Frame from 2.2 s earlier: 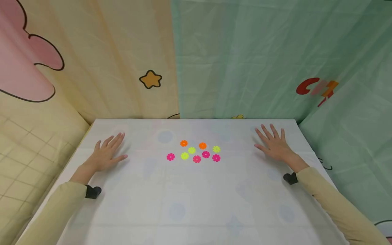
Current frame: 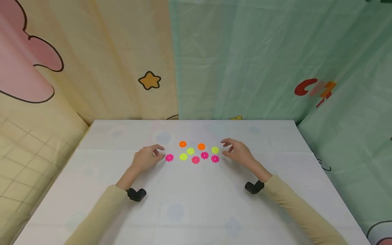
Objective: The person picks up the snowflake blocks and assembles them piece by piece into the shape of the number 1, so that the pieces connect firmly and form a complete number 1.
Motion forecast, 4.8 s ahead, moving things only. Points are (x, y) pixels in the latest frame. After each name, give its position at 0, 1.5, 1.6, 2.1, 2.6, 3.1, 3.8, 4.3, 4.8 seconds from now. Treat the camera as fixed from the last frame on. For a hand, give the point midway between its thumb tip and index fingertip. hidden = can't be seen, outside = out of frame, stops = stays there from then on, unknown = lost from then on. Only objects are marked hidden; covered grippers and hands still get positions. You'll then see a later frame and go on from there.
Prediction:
magenta snowflake block: (170, 158) (170, 157) (170, 157) (170, 157) (170, 156) (174, 155) (187, 150) (190, 146) (194, 144)
magenta snowflake block: (215, 159) (215, 158) (215, 159) (215, 158) (216, 158) (218, 157) (212, 147) (210, 142) (206, 140)
left hand: (162, 153) (168, 158) (168, 158) (168, 158) (169, 157) (172, 154) (184, 150) (187, 145) (192, 142)
right hand: (221, 148) (214, 159) (214, 159) (214, 160) (215, 159) (217, 156) (213, 146) (210, 140) (206, 140)

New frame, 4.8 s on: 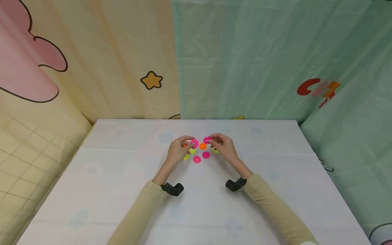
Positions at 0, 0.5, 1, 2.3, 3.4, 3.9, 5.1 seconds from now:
magenta snowflake block: (195, 144) (197, 143) (197, 143) (198, 144) (195, 143) (194, 144) (184, 152)
magenta snowflake block: (207, 140) (204, 141) (204, 140) (202, 143) (200, 141) (199, 142) (189, 143)
right hand: (207, 140) (205, 140) (204, 139) (203, 143) (203, 140) (202, 141) (215, 143)

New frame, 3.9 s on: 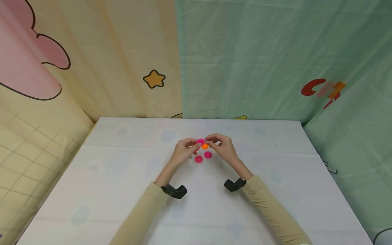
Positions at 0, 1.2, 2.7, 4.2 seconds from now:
magenta snowflake block: (196, 144) (186, 152) (190, 152) hidden
magenta snowflake block: (201, 142) (191, 143) (195, 144) (202, 144)
yellow snowflake block: (217, 151) (217, 151) (219, 150) (214, 140)
left hand: (199, 144) (188, 145) (192, 145) (201, 147)
right hand: (204, 141) (217, 143) (218, 151) (212, 138)

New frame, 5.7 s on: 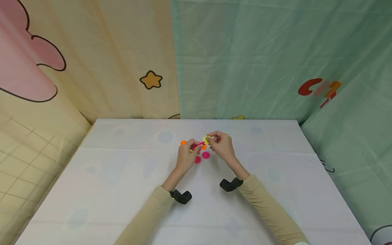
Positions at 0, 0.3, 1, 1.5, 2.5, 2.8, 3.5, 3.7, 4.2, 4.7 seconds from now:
magenta snowflake block: (193, 146) (193, 145) (191, 144) (190, 145) (187, 145) (187, 145) (179, 144) (176, 145) (174, 146) (174, 148)
magenta snowflake block: (201, 144) (201, 143) (198, 142) (196, 141) (193, 141) (191, 141) (183, 141) (180, 141) (177, 143) (178, 145)
yellow snowflake block: (207, 140) (206, 139) (205, 138) (203, 139) (199, 139) (197, 139) (188, 137) (184, 138) stops
left hand: (201, 146) (201, 145) (199, 144) (198, 143) (194, 140) (194, 140) (185, 140) (182, 140) stops
right hand: (205, 138) (204, 137) (203, 136) (205, 135) (201, 135) (199, 135) (203, 135) (204, 136) (205, 141) (205, 149)

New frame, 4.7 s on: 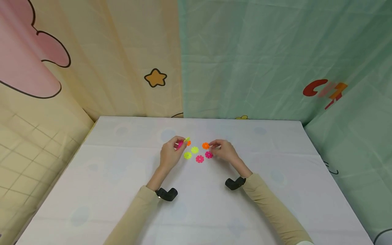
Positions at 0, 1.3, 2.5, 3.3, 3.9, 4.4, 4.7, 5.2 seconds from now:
magenta snowflake block: (178, 147) hidden hidden (188, 150) stops
magenta snowflake block: (182, 144) (187, 149) (188, 147) stops
yellow snowflake block: (187, 140) (191, 142) (195, 145) stops
magenta snowflake block: (209, 155) (211, 155) (207, 141) (203, 140) stops
left hand: (185, 142) (189, 145) (192, 147) (195, 148) (196, 145) stops
right hand: (209, 149) (210, 155) (206, 140) (202, 138) stops

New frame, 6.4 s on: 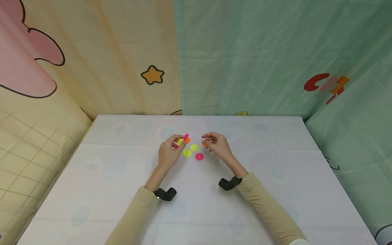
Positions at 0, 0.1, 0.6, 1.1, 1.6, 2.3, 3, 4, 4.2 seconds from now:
magenta snowflake block: (176, 147) (174, 147) (172, 148) (172, 148) hidden hidden (181, 159) (184, 162) hidden
magenta snowflake block: (186, 137) (184, 137) (183, 138) (183, 139) (184, 139) (187, 139) (188, 139) (194, 143) (194, 143)
coral pink snowflake block: (200, 157) (200, 157) (200, 157) (200, 157) (199, 157) (200, 157) (202, 154) (204, 142) (204, 140)
left hand: (184, 140) (182, 140) (180, 140) (180, 141) (182, 141) (185, 141) (186, 142) (191, 147) (191, 147)
right hand: (201, 140) (201, 141) (200, 146) (199, 152) (197, 156) (198, 157) (202, 153) (204, 140) (203, 138)

